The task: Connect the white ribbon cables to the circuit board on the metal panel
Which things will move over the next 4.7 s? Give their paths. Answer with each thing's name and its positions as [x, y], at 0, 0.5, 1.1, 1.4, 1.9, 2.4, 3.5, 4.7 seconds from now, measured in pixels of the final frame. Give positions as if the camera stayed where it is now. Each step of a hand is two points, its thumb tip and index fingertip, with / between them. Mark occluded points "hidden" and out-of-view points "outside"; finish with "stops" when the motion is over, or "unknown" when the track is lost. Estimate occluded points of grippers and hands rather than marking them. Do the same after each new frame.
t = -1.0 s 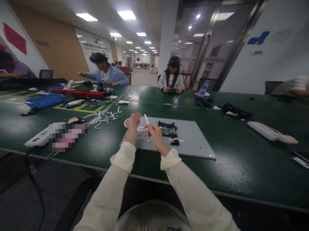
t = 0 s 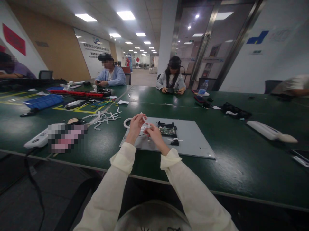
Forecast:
left hand: [143, 115]/[143, 116] [143, 115]/[144, 116] [143, 114]/[145, 112] [139, 113]/[147, 114] [146, 116]/[147, 117] [142, 114]/[145, 116] [149, 119]/[151, 119] [149, 119]/[151, 118]
right hand: [146, 129]/[145, 125] [149, 128]/[150, 120] [149, 124]/[145, 129] [149, 124]/[145, 127] [146, 126]/[143, 129] [147, 126]/[143, 128] [148, 126]/[145, 127] [148, 125]/[146, 125]

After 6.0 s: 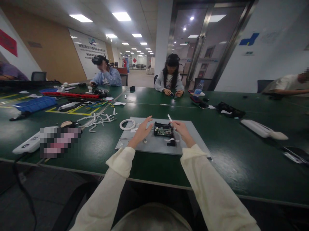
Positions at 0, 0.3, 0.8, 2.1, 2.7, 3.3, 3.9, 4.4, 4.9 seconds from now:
white tape strip: [169, 121] [166, 125] [167, 125] [170, 128] stops
left hand: [153, 124]/[153, 117] [157, 128]/[159, 120] [157, 125]/[159, 118] [165, 128]/[168, 124] [165, 128]/[168, 124] [165, 127]/[168, 125] [164, 127]/[167, 122] stops

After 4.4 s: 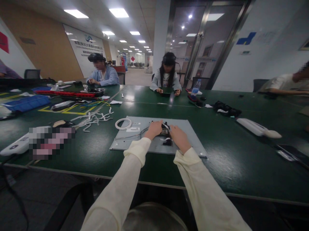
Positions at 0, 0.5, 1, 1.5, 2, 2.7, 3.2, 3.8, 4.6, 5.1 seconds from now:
white tape roll: [123, 124] [123, 124] [123, 124] [123, 123] [123, 123] [124, 122] [124, 122] [126, 119] [141, 125] [142, 127]
left hand: [160, 126]/[163, 123] [159, 126]/[162, 120] [141, 121]/[141, 118] [131, 126]/[128, 123] [128, 126]/[129, 125] [129, 126]/[129, 124] [131, 125]/[129, 124] [130, 120]/[128, 121] [136, 120]/[135, 124] [135, 125]/[137, 128]
right hand: [172, 131]/[171, 129] [174, 131]/[173, 126] [174, 131]/[173, 126] [173, 131]/[173, 126] [174, 131]/[173, 126] [174, 128]/[172, 124] [173, 127]/[171, 123] [172, 124]/[169, 121] [148, 123]/[144, 125] [152, 123]/[151, 129]

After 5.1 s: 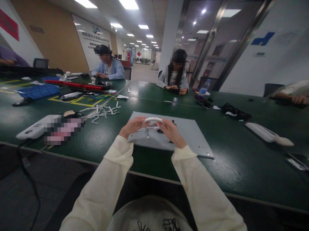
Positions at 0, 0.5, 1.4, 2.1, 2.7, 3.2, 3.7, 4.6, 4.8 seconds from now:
left hand: [146, 120]/[147, 123] [149, 122]/[148, 125] [145, 118]/[142, 123] [145, 121]/[144, 124] [146, 122]/[146, 125] [144, 121]/[145, 124] [151, 129]/[151, 131] [150, 125]/[152, 127] [151, 122]/[154, 119]
right hand: [162, 120]/[161, 125] [156, 124]/[154, 130] [158, 126]/[155, 131] [160, 124]/[159, 131] [161, 123]/[158, 130] [160, 125]/[159, 131] [155, 129]/[153, 132] [158, 128]/[157, 132] [158, 126]/[157, 130]

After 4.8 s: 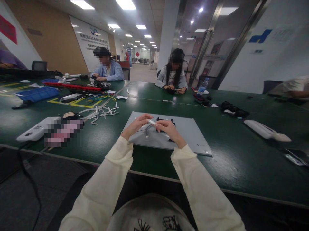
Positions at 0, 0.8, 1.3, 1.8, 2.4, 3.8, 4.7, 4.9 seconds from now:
white tape roll: [153, 123] [157, 120] [154, 122] [155, 123] [162, 116] [168, 114] [161, 119] [160, 121]
white tape strip: hidden hidden hidden [149, 118] [149, 114] [152, 111] [155, 122] [154, 124]
left hand: [150, 121]/[152, 119] [151, 118]/[153, 114] [151, 117]/[152, 116] [145, 113]/[146, 113] [142, 111]/[143, 111] [137, 112]/[139, 111] [153, 125]/[154, 124] [153, 125]/[154, 125]
right hand: [156, 125]/[155, 129] [154, 124]/[153, 122] [153, 124]/[152, 124] [154, 123]/[152, 123] [158, 121]/[156, 118] [162, 120]/[160, 118] [156, 124]/[154, 122] [155, 124]/[154, 122]

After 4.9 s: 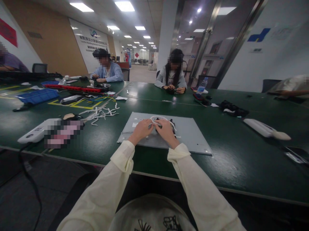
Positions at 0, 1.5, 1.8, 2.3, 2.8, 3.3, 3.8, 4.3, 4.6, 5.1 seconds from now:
white tape roll: [159, 121] [118, 117] [116, 114] stops
white tape strip: [153, 124] hidden hidden [144, 113] [145, 114] [152, 118] [147, 119] [144, 119] [148, 119] [147, 121]
left hand: [153, 125]/[154, 125] [153, 128]/[153, 130] [151, 127]/[153, 127] [149, 115]/[147, 109] [150, 117]/[147, 110] [137, 111]/[138, 110] [147, 115]/[151, 116] [142, 112]/[146, 112] [152, 118]/[155, 120] [139, 112]/[145, 113]
right hand: [155, 124]/[153, 123] [119, 117]/[119, 115] [126, 121]/[123, 120] [155, 118]/[152, 118] [149, 123]/[148, 129] [153, 121]/[152, 127] [149, 124]/[150, 133] [155, 119]/[152, 125] [149, 123]/[148, 129] [148, 126]/[144, 130]

